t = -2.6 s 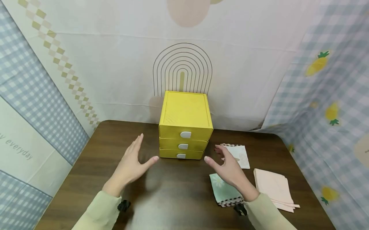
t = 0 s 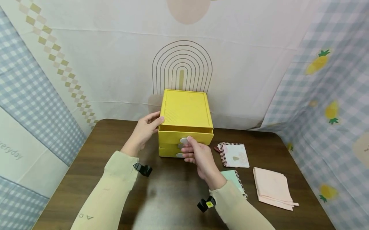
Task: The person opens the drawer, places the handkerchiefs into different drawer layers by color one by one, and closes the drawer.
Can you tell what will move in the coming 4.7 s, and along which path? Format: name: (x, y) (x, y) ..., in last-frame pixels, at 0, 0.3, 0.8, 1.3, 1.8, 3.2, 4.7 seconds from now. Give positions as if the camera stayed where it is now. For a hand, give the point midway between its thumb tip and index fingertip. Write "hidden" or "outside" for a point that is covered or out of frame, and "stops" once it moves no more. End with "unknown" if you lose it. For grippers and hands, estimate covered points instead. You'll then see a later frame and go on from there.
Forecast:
yellow drawer with white handle: (185, 139) (186, 144) (185, 154) (185, 154) (185, 157) stops
green daisy handkerchief: (232, 179) (232, 179) (232, 179) (232, 179) (232, 179) (225, 187) (226, 187)
right hand: (187, 141) (187, 148) (186, 157) (186, 158) (187, 161) (233, 176) (234, 177)

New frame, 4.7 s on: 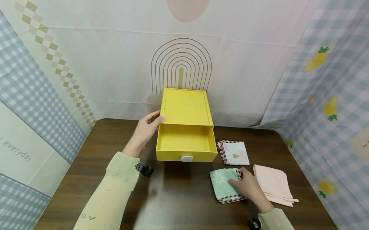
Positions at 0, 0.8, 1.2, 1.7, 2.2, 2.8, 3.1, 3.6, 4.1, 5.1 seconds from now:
green daisy handkerchief: (227, 185) (248, 152) (240, 127) (187, 126) (182, 131) (182, 138) (183, 139) stops
right hand: (234, 175) (257, 150) (250, 125) (201, 124) (190, 127) (192, 133) (194, 129) (195, 133) (200, 128) (190, 163)

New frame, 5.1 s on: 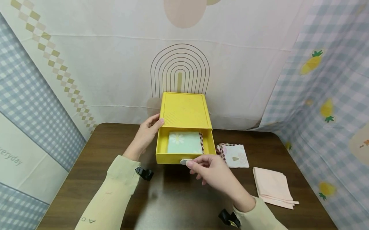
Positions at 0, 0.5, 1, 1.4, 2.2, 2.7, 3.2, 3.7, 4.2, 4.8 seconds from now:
yellow drawer with white handle: (186, 159) (186, 158) (186, 154) (185, 145) (185, 134) stops
yellow drawer with white handle: hidden hidden hidden (179, 146) (179, 146) (179, 146) (179, 146) (182, 145) (182, 147) (183, 156)
right hand: (189, 165) (189, 166) (189, 159) (187, 149) (186, 136) (187, 141) (187, 149) (184, 148) (184, 150) (185, 160)

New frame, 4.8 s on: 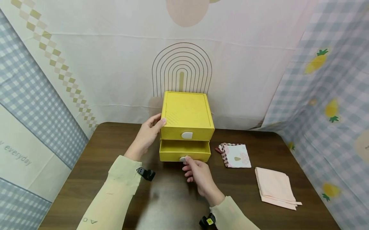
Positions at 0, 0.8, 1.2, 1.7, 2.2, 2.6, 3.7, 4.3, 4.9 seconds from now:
yellow drawer with white handle: (184, 157) (185, 171) stops
right hand: (186, 160) (187, 174) (190, 177) (234, 174) (272, 173) (279, 177) (278, 190) (279, 184) (281, 179)

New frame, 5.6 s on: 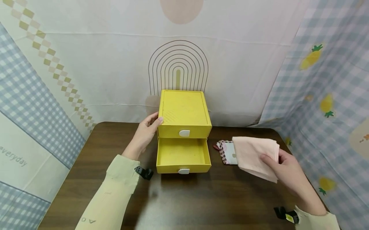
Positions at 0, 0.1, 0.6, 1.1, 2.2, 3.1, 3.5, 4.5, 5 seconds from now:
pink handkerchief: (256, 157) (251, 155) (210, 150) (181, 148) (178, 152) (177, 153) (177, 153) (181, 150) (181, 150)
right hand: (262, 153) (257, 150) (219, 148) (193, 144) (188, 147) (191, 148) (192, 148) (193, 147) (187, 154)

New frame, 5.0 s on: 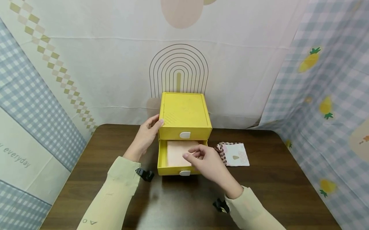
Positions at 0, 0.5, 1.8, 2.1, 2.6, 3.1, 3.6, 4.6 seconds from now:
yellow drawer with white handle: (184, 171) (184, 171) (184, 163) (183, 157) (182, 151) (182, 145) stops
right hand: (187, 155) (187, 171) (186, 168) (185, 162) (184, 154) (184, 148) (186, 153) (185, 157)

